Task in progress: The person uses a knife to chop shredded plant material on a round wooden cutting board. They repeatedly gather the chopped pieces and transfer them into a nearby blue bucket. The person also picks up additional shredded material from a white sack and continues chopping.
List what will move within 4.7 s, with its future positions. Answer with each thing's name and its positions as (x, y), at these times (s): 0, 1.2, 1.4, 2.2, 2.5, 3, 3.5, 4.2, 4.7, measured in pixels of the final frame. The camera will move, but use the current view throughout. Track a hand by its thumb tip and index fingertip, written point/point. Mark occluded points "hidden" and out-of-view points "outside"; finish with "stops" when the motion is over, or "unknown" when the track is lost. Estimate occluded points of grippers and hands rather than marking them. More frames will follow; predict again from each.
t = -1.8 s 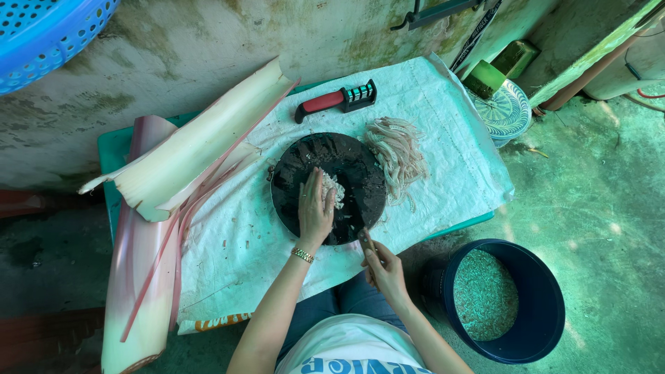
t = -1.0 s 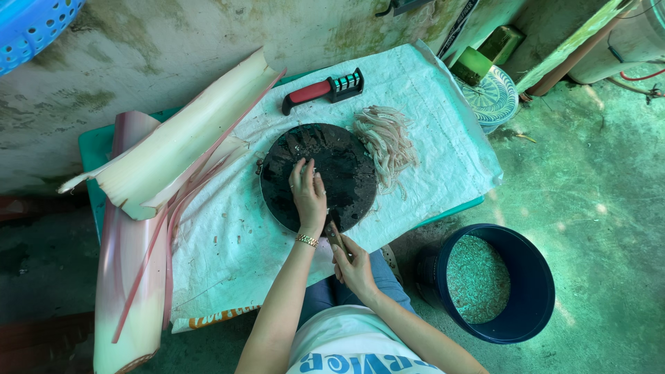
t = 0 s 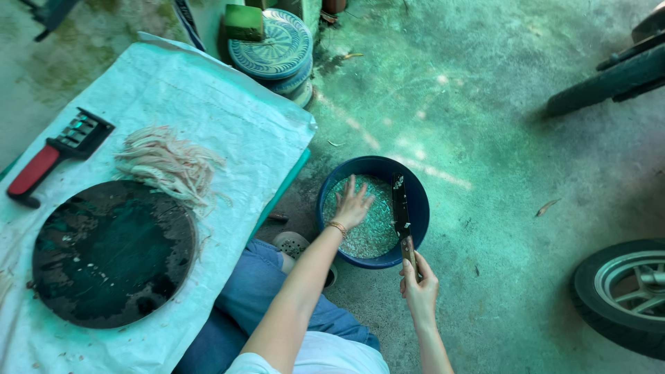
knife with dark blade and wooden handle: (403, 226) (409, 245) (415, 256) (419, 236) (417, 228) (344, 223) (311, 236) (304, 236) (298, 233)
left hand: (374, 193)/(366, 179) (402, 235)/(411, 218) (389, 211)/(391, 194) (382, 217)/(366, 210) (392, 224)/(375, 191) (208, 248)/(202, 242) (210, 232)/(206, 225) (184, 188)/(165, 112) (174, 189)/(176, 143)
right hand: (406, 261)/(410, 248) (423, 273)/(414, 263) (432, 288)/(425, 278) (427, 268)/(423, 257) (425, 260)/(421, 250) (360, 254)/(358, 241) (330, 267)/(327, 252) (322, 267)/(321, 256) (316, 266)/(314, 254)

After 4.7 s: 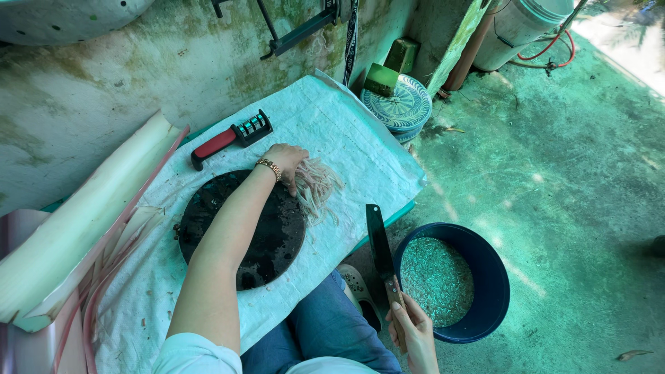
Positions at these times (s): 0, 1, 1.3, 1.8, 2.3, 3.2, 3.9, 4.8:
knife with dark blade and wooden handle: (386, 268) (296, 241) (277, 240) (285, 239) (280, 239) (271, 239) (269, 246) (265, 237)
handful of pale shredded plant strips: (303, 169) (231, 221) (222, 233) (227, 221) (226, 223) (234, 228) stops
left hand: (291, 195)/(304, 159) (257, 239)/(215, 201) (251, 255)/(199, 206) (238, 239)/(207, 207) (226, 219)/(217, 213) (235, 226)/(230, 221) (233, 226)/(229, 222) (230, 227)/(226, 224)
right hand: (396, 304)/(393, 293) (317, 284)/(320, 264) (294, 278)/(298, 258) (302, 278)/(306, 258) (300, 272)/(301, 252) (303, 269)/(311, 261) (296, 274)/(306, 269) (293, 265)/(302, 255)

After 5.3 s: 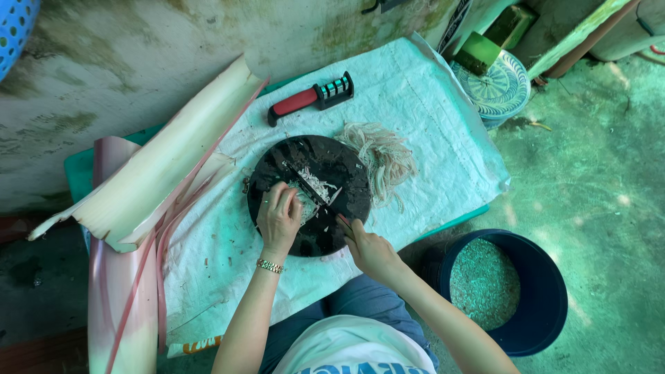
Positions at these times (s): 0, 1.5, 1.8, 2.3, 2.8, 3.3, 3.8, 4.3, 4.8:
knife with dark blade and wooden handle: (324, 204) (320, 220) (324, 213) (338, 199) (337, 197) (339, 196) (350, 196) (326, 216) (319, 229)
handful of pale shredded plant strips: (303, 199) (300, 207) (299, 210) (295, 205) (297, 209) (294, 210) stops
left hand: (295, 196)/(294, 190) (291, 203)/(288, 197) (291, 202)/(289, 197) (310, 223)/(290, 195) (323, 236)/(290, 198) (282, 205)/(280, 201) stops
right hand: (344, 240)/(355, 232) (341, 252)/(351, 248) (344, 242)/(354, 235) (354, 237)/(366, 231) (354, 240)/(364, 233) (359, 236)/(370, 231) (367, 234)/(377, 230) (349, 249)/(357, 238) (340, 263)/(350, 260)

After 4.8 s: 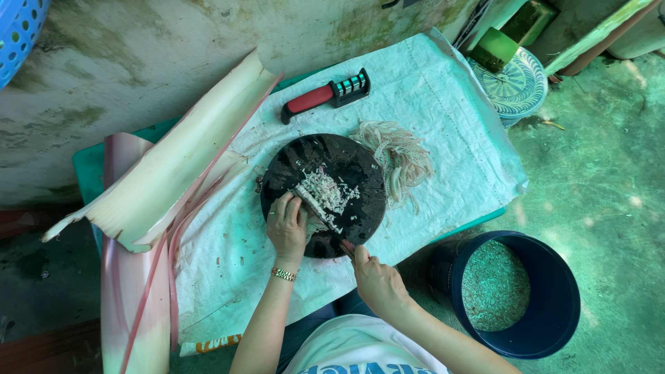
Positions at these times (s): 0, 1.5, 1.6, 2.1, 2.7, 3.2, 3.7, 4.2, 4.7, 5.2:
knife with dark blade and wooden handle: (335, 230) (328, 224) (327, 219) (328, 217) (342, 204) (340, 217) (336, 212) (346, 206) (339, 217) (340, 218)
handful of pale shredded plant strips: (311, 213) (315, 214) (313, 214) (311, 210) (321, 201) (321, 204) stops
left hand: (301, 207)/(298, 199) (302, 204)/(300, 201) (300, 203)/(299, 200) (321, 225)/(298, 191) (318, 197)/(312, 186) stops
right hand: (355, 264)/(365, 262) (347, 253)/(357, 248) (346, 254)/(357, 248) (344, 249)/(355, 242) (359, 249)/(372, 245) (354, 253)/(366, 251) (354, 251)/(364, 249) (364, 241)/(373, 237) (355, 254)/(368, 250) (364, 255)/(374, 248)

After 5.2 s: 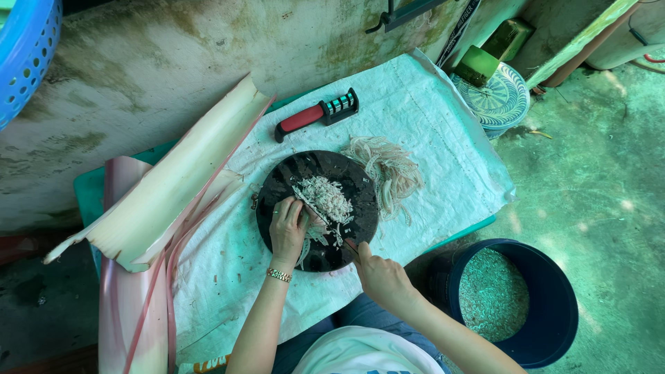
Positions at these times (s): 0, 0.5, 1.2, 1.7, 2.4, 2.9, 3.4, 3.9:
knife with dark blade and wooden handle: (331, 230) (333, 227) (334, 236) (334, 239) (327, 228) (333, 218) (350, 218) (333, 236)
handful of pale shredded plant strips: (314, 220) (314, 222) (312, 226) (313, 230) (312, 229) (310, 227) (301, 213) (305, 225)
left hand: (306, 212)/(301, 202) (304, 212)/(299, 204) (302, 216)/(300, 206) (302, 216)/(298, 208) (300, 214)/(297, 209) (303, 222)/(300, 217) (332, 232)/(325, 231) (294, 216)/(289, 207)
right hand: (357, 264)/(367, 257) (359, 260)/(369, 253) (354, 267)/(364, 261) (357, 273)/(367, 264) (350, 258)/(359, 252) (351, 253)/(361, 244) (368, 257)/(380, 251) (352, 268)/(364, 259)

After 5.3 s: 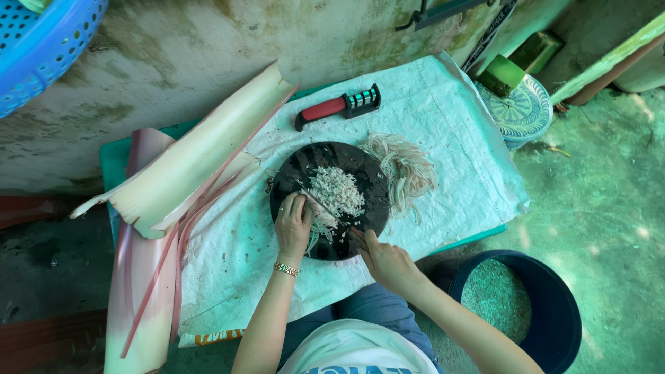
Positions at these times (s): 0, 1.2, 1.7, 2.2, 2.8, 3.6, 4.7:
knife with dark blade and wooden handle: (339, 219) (338, 216) (337, 218) (347, 213) (354, 226) stops
handful of pale shredded plant strips: (320, 217) (318, 220) (316, 222) (315, 215) (311, 206) (312, 206) (313, 216)
left hand: (308, 205)/(304, 198) (307, 205)/(302, 196) (305, 201)/(301, 196) (330, 224)/(321, 210) (331, 213)/(332, 207) (330, 216)/(331, 210) (306, 223)/(295, 216)
right hand: (361, 252)/(372, 242) (361, 248)/(371, 238) (354, 246)/(364, 239) (359, 244)/(370, 237) (372, 263)/(385, 260) (373, 269)/(385, 264) (369, 265)/(380, 262)

